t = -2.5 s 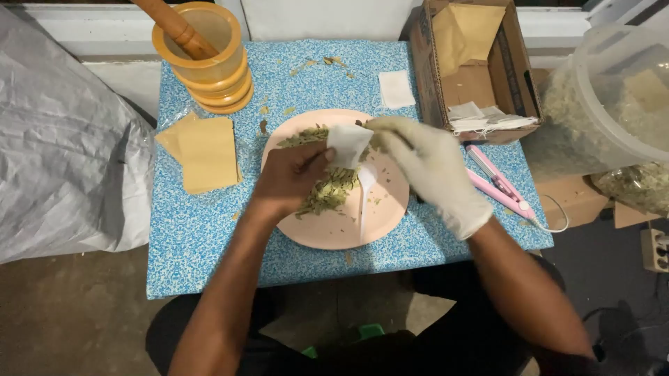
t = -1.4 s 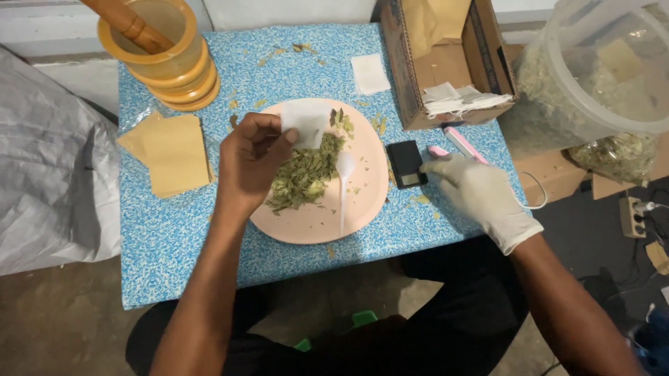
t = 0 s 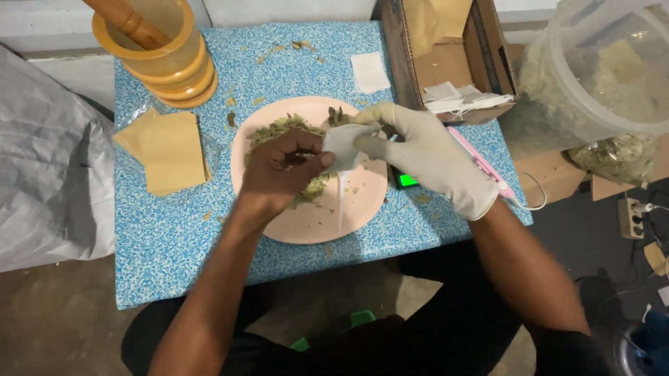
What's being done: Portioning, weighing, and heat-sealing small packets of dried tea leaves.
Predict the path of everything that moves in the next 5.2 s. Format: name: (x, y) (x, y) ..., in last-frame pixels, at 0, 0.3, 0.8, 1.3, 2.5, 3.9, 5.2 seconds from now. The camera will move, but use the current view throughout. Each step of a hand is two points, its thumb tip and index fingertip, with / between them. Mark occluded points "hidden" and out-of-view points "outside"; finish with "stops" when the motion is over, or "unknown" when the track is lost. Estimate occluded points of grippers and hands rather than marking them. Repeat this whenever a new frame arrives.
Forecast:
white tea bag: (346, 146) (354, 148) (400, 144) (412, 150) (413, 151) (414, 152) (318, 140)
left hand: (328, 158)/(321, 154) (339, 160)/(332, 153) (330, 153)/(327, 125) (312, 144)/(311, 114) (281, 124)/(288, 107) (283, 126)/(294, 109) (327, 157)/(307, 118)
right hand: (357, 143)/(352, 124) (368, 147)/(362, 131) (414, 142)/(413, 137) (419, 148)/(425, 148) (459, 127)/(446, 123) (441, 152)/(430, 148) (345, 166)/(323, 149)

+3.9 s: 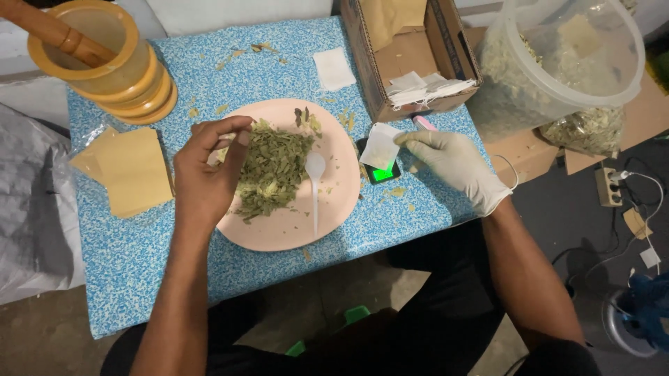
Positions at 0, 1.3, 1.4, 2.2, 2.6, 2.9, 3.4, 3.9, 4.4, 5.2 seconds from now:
white tea bag: (382, 146) (277, 145) (270, 139) (225, 126) (232, 127) (233, 130) (241, 135) (254, 148) (278, 159) (253, 143)
white plastic spoon: (315, 186) (315, 186) (315, 186) (321, 162) (325, 184) (318, 169) (319, 168) (348, 148) (341, 127) (342, 151)
left hand: (239, 134)/(248, 115) (290, 160)/(266, 123) (280, 155)/(257, 118) (236, 143)/(217, 106) (240, 149)/(227, 108) (239, 150)/(225, 104) (244, 154)/(233, 108) (253, 164)/(246, 123) (277, 171)/(270, 130) (255, 163)/(250, 119)
right hand: (409, 144)/(398, 140) (305, 169)/(281, 154) (323, 159)/(304, 142) (328, 186)/(333, 193) (330, 184)/(324, 179) (317, 173)/(314, 168) (319, 168)/(312, 164) (352, 149)/(345, 143) (347, 133)/(339, 124) (352, 152)/(342, 144)

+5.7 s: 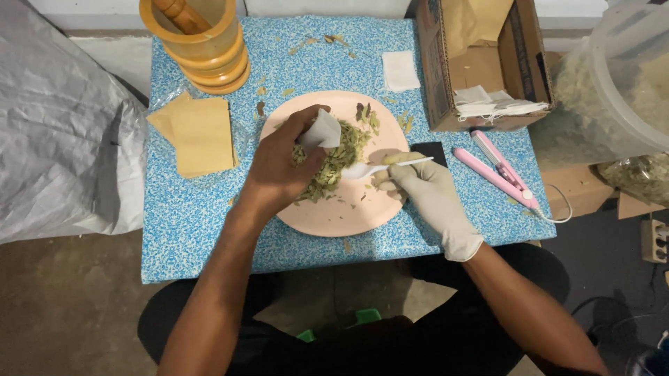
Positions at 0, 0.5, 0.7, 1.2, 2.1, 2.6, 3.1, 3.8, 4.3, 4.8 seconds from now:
white tea bag: (322, 131) (325, 134) (325, 134) (334, 141) (322, 132) (333, 139) (368, 157) (446, 144) stops
white plastic spoon: (383, 167) (377, 171) (379, 168) (433, 127) (386, 168) (361, 191) (367, 188) stops
left hand: (319, 150)/(319, 106) (324, 153)/(324, 110) (323, 153)/(324, 109) (329, 159)/(330, 117) (321, 152)/(323, 107) (332, 156)/(334, 114) (369, 173)/(369, 133) (335, 148)/(322, 85) stops
right hand: (388, 169)/(381, 163) (379, 171)/(371, 166) (389, 170)/(380, 165) (443, 132)/(435, 123) (404, 183)/(394, 190) (361, 193)/(370, 181) (387, 176)/(372, 168) (468, 160)/(461, 158) (464, 165)/(454, 160) (461, 165)/(450, 155)

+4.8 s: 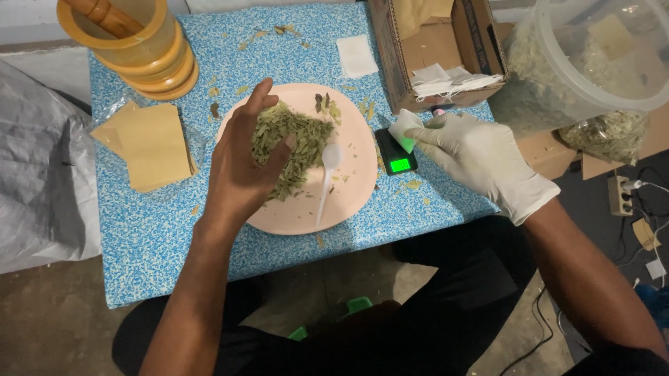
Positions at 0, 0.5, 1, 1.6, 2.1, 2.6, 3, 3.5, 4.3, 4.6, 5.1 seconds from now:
white tea bag: (406, 129) (407, 129) (407, 128) (409, 121) (352, 152) (319, 140) (316, 139) (291, 121) (272, 114) (271, 112) (284, 114)
pink heat sealer: (439, 112) (439, 112) (439, 112) (439, 112) (439, 112) (439, 112) (439, 112) (439, 112) (458, 144) (463, 146) (445, 116)
left hand: (288, 145)/(266, 82) (289, 145)/(269, 82) (289, 146)/(268, 82) (295, 146)/(283, 89) (342, 167)/(338, 132) (313, 146)/(310, 130) (306, 139)/(307, 129) (282, 125)/(282, 120) (266, 121)/(264, 120) (263, 122)/(264, 113) (272, 121)/(275, 114)
right hand: (423, 146)/(411, 136) (422, 147)/(408, 138) (423, 148)/(408, 139) (422, 136)/(411, 131) (380, 165)/(370, 161) (346, 140)/(345, 116) (337, 130)/(335, 104) (459, 134)/(478, 103) (457, 165)/(472, 138) (473, 168)/(487, 142) (462, 147)/(448, 102)

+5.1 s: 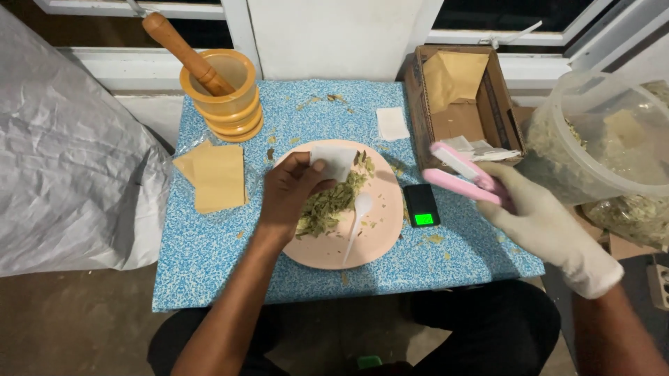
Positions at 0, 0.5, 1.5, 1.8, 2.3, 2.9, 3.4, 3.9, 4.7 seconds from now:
white tea bag: (332, 163) (337, 162) (345, 175) (346, 175) (347, 175) (349, 178) (344, 192) (336, 200) (339, 185)
pink heat sealer: (467, 179) (363, 156) (369, 153) (371, 151) (371, 152) (372, 154) (366, 172) (361, 177) (363, 164)
left hand: (322, 167)/(325, 162) (325, 166)/(330, 161) (338, 171)/(342, 166) (338, 171)/(342, 169) (339, 171)/(344, 169) (333, 169)/(341, 162) (317, 162)/(330, 152) (329, 173)/(342, 163) (329, 183)/(344, 168)
right hand: (482, 206)/(471, 168) (371, 181)/(369, 150) (371, 179)/(370, 155) (372, 176)/(371, 154) (371, 178)/(370, 155) (372, 177)/(370, 154) (370, 187)/(364, 169) (365, 192)/(362, 174) (366, 185)/(365, 159)

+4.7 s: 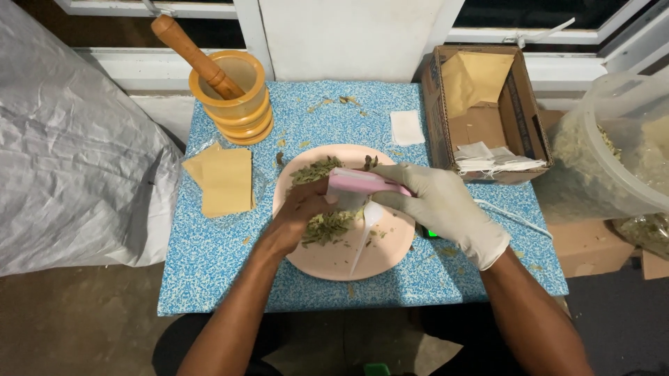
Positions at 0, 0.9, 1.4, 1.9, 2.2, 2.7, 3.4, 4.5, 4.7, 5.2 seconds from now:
white tea bag: (347, 195) (342, 194) (340, 196) (339, 196) (338, 194) (340, 181) (347, 180) stops
pink heat sealer: (369, 183) (362, 180) (356, 181) (354, 181) (355, 180) (364, 170) stops
left hand: (336, 194)/(352, 177) (346, 179)/(359, 178) (340, 172)/(351, 172) (344, 181)/(349, 169) (345, 180)/(351, 170) (340, 175)/(345, 169) (329, 171)/(337, 169) (333, 175)/(336, 168) stops
right hand: (375, 196)/(375, 168) (370, 193)/(371, 162) (365, 195)/(362, 164) (360, 196)/(360, 163) (358, 193)/(361, 164) (371, 180)/(376, 162) (376, 180)/(373, 167) (378, 178)/(373, 182) (373, 178)/(375, 191) (372, 176)/(382, 196)

